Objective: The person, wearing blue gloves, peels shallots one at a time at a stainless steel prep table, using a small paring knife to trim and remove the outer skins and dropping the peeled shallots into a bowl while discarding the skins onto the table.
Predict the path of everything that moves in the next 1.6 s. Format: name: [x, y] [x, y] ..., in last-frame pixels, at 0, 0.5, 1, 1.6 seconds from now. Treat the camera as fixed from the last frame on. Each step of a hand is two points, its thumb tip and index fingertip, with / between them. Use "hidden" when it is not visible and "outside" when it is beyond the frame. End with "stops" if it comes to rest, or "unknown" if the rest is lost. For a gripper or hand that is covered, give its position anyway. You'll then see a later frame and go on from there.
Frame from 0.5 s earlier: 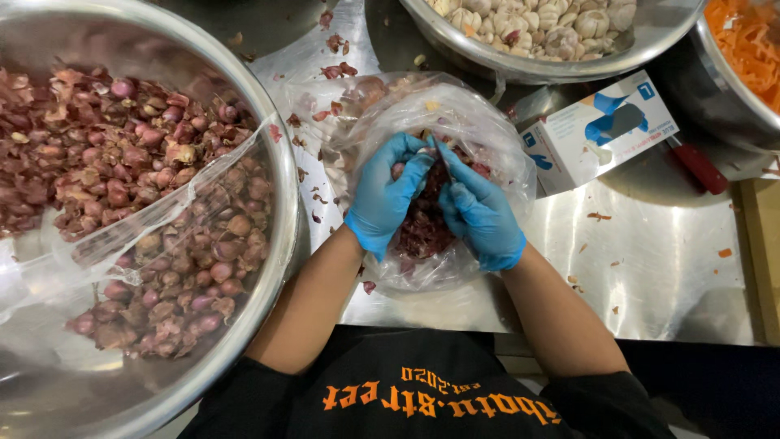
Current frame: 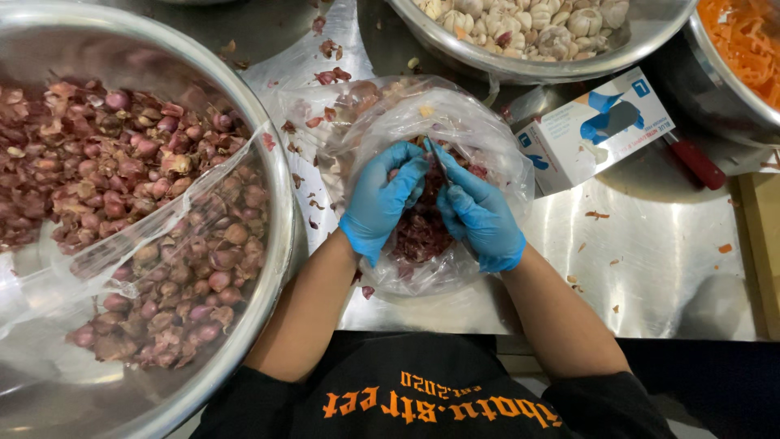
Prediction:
small paring knife: [439, 163] [468, 158] [448, 169] hidden
small purple shallot: [422, 151] [429, 162] [440, 170] [443, 176]
left hand: [423, 164]/[429, 164] [422, 161]/[429, 160] [441, 179]/[439, 168] [445, 186]/[449, 172]
right hand: [449, 190]/[437, 151] [468, 174]/[468, 136] [449, 197]/[461, 140] [452, 189]/[448, 152]

